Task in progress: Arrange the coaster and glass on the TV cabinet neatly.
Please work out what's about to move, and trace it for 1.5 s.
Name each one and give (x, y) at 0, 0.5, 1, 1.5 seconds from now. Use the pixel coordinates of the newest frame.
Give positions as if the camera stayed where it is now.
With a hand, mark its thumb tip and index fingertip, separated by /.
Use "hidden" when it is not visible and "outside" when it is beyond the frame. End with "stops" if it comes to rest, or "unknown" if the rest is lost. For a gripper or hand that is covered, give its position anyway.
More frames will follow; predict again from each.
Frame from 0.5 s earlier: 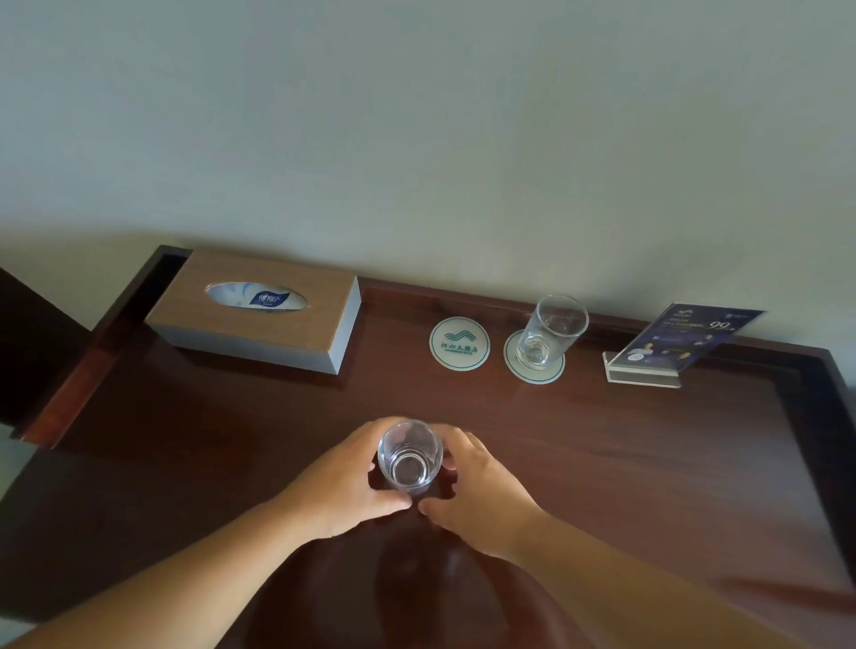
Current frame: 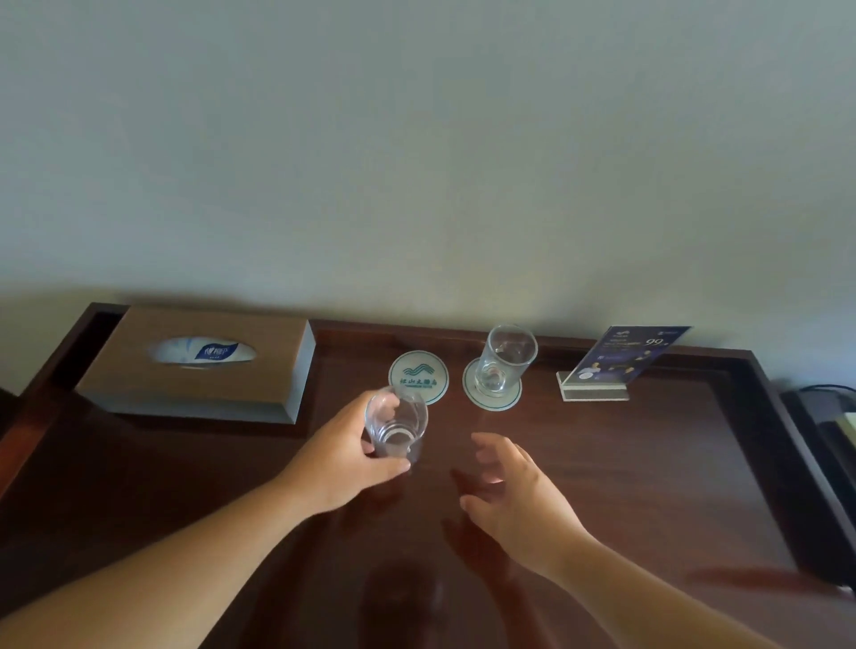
clear drinking glass: (396, 427) (424, 347) stops
left hand: (410, 467)/(406, 399) (437, 373)/(423, 328) stops
right hand: (459, 499)/(469, 434) (485, 465)/(494, 412) stops

